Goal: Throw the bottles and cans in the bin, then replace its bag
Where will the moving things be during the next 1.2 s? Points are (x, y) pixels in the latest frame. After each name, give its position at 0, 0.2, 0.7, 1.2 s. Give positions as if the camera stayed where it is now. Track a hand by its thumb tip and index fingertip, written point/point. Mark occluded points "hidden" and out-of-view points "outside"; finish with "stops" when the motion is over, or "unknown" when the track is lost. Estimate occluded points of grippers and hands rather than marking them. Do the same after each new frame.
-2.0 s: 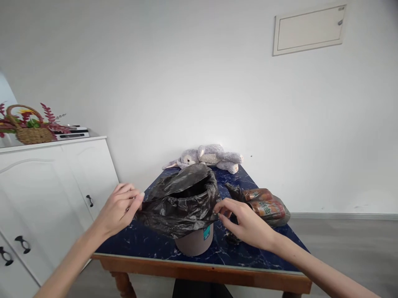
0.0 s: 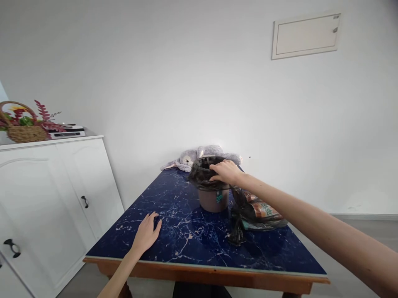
black plastic bin liner: (209, 174) (226, 169) (238, 168) (238, 168)
small grey waste bin: (213, 193) (229, 186) (239, 182) (239, 182)
left hand: (160, 221)/(158, 217) (160, 222)/(159, 217) (162, 225)/(161, 218) (180, 237)/(175, 222)
right hand: (212, 179)/(213, 171) (229, 172)/(230, 166) (225, 198)/(215, 191) (240, 278)/(213, 249)

